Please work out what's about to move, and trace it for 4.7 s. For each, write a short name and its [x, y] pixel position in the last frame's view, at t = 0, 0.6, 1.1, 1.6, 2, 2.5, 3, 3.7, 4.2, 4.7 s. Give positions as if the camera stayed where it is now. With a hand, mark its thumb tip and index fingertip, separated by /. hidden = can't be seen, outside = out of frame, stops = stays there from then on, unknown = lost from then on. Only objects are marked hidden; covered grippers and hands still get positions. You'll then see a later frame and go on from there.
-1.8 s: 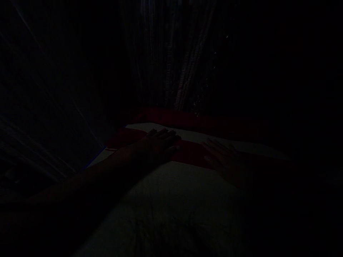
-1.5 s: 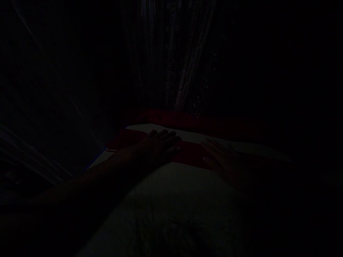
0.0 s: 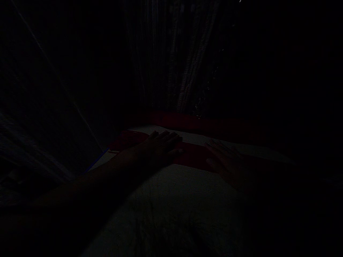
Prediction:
left hand: [183, 152]/[182, 139] [183, 152]/[183, 139] [182, 153]/[183, 140] [182, 152]/[182, 143] [182, 152]/[183, 141] [183, 153]/[183, 140] [190, 159]/[194, 144] [195, 158]/[200, 153] [190, 158]/[190, 143] [190, 159]/[192, 144]

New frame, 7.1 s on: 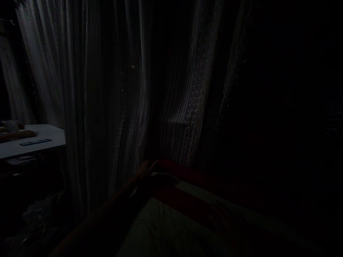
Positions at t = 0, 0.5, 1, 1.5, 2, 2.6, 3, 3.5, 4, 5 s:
left hand: [162, 167]/[160, 166] [158, 196]/[163, 187] unknown

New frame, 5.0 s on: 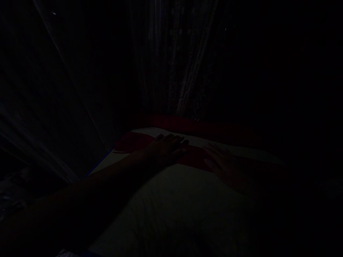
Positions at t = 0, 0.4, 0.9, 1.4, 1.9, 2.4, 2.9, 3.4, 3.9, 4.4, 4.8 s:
left hand: [187, 152]/[188, 141] [186, 152]/[187, 141] [186, 152]/[187, 141] [187, 151]/[187, 142] [191, 154]/[191, 143] [193, 161]/[194, 147] [193, 163]/[198, 148] [194, 162]/[198, 148] [193, 155]/[195, 146] [192, 158]/[192, 146] [194, 162]/[199, 149]

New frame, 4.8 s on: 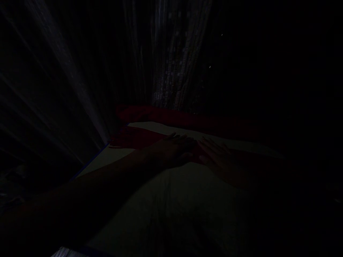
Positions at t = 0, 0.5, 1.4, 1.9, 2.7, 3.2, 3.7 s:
left hand: [192, 156]/[197, 143] [193, 146]/[197, 140] [194, 155]/[195, 142] [191, 150]/[194, 144] [194, 153]/[194, 139] [192, 155]/[193, 140] [194, 156]/[193, 140]
right hand: [201, 159]/[198, 143] [202, 150]/[202, 135] [202, 158]/[198, 144] [201, 156]/[200, 141] [196, 158]/[195, 142] [197, 155]/[195, 141] [199, 156]/[197, 142]

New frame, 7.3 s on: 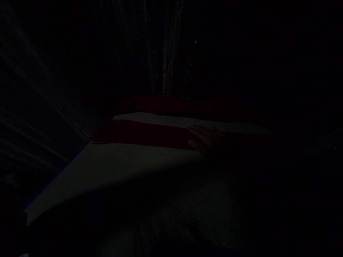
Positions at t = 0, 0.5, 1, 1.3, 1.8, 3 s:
right hand: [189, 141]/[188, 128] [190, 141]/[188, 129] [197, 145]/[191, 141] [192, 143]/[189, 130] [194, 143]/[191, 129] [194, 141]/[192, 129]

